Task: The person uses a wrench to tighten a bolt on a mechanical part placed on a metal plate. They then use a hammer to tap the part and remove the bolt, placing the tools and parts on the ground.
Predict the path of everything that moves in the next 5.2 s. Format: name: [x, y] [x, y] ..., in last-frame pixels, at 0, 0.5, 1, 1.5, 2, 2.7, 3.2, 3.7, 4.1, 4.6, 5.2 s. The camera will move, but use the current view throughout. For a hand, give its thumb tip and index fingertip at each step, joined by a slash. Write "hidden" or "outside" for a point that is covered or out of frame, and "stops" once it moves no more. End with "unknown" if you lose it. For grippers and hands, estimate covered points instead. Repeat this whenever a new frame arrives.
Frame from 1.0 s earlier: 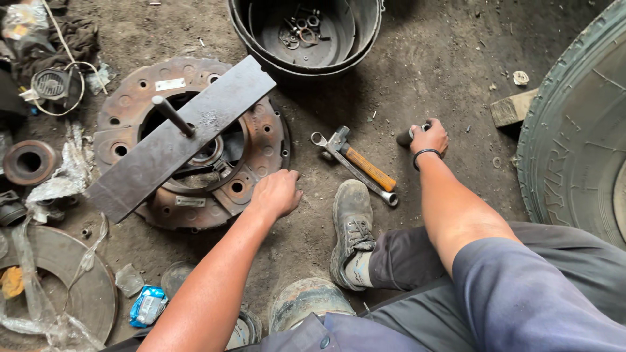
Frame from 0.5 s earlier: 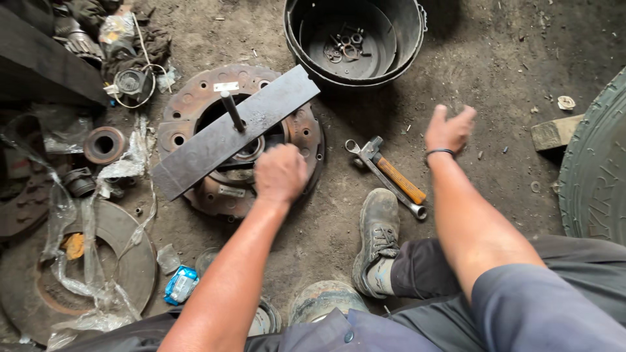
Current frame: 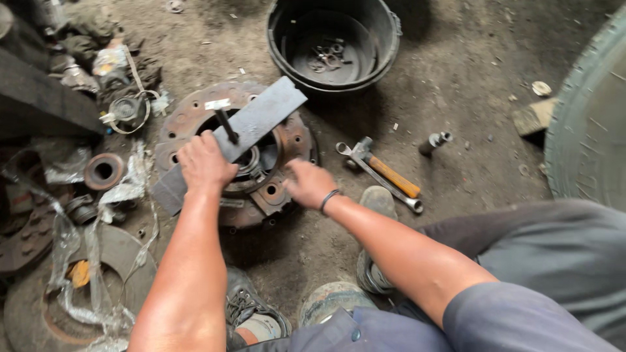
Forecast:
flat steel bar with a hole: [233, 140] [221, 119] [285, 76] [428, 59] [420, 86] [408, 103] stops
cylindrical steel spacer: hidden [283, 100] [283, 100] [283, 100] [283, 100] [267, 104] [279, 124] [335, 143] [376, 157] [422, 173] [422, 173]
cylindrical steel spacer: hidden hidden hidden [198, 175] [198, 175] hidden hidden hidden [339, 176] [301, 156] [420, 161]
left hand: [233, 166]/[207, 139] [230, 146]/[186, 116] [296, 101]/[292, 83] [353, 93]/[344, 67] [325, 153]/[317, 147] [195, 173]/[164, 159] [198, 195]/[185, 189] [300, 169]/[287, 161] [342, 182]/[330, 168] [304, 168]/[291, 139] [315, 177]/[306, 161]
right hand: [287, 182]/[292, 165] [256, 223]/[256, 194] [245, 178]/[260, 130] [352, 119]/[353, 128] [384, 124]/[392, 128] [273, 130]/[275, 92] [281, 135]/[288, 118] [378, 137]/[387, 139] [418, 156]/[432, 156] [294, 165]/[289, 156] [393, 139]/[401, 134]

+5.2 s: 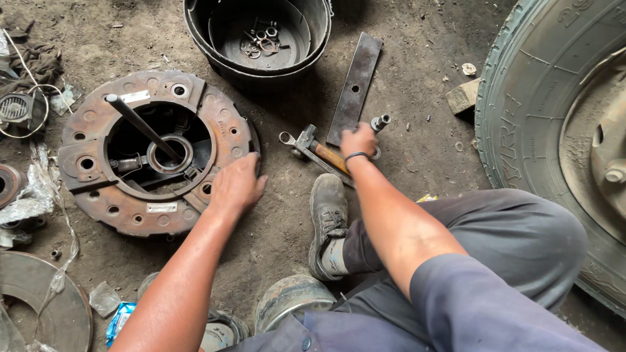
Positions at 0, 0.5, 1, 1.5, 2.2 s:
left hand: [265, 178]/[255, 162] [260, 184]/[249, 177] [221, 182]/[215, 182] [111, 232]/[78, 236] outside
right hand: [347, 132]/[354, 126] [369, 130]/[375, 127] [269, 150]/[275, 141] [254, 158]/[260, 149] [262, 164]/[267, 154]

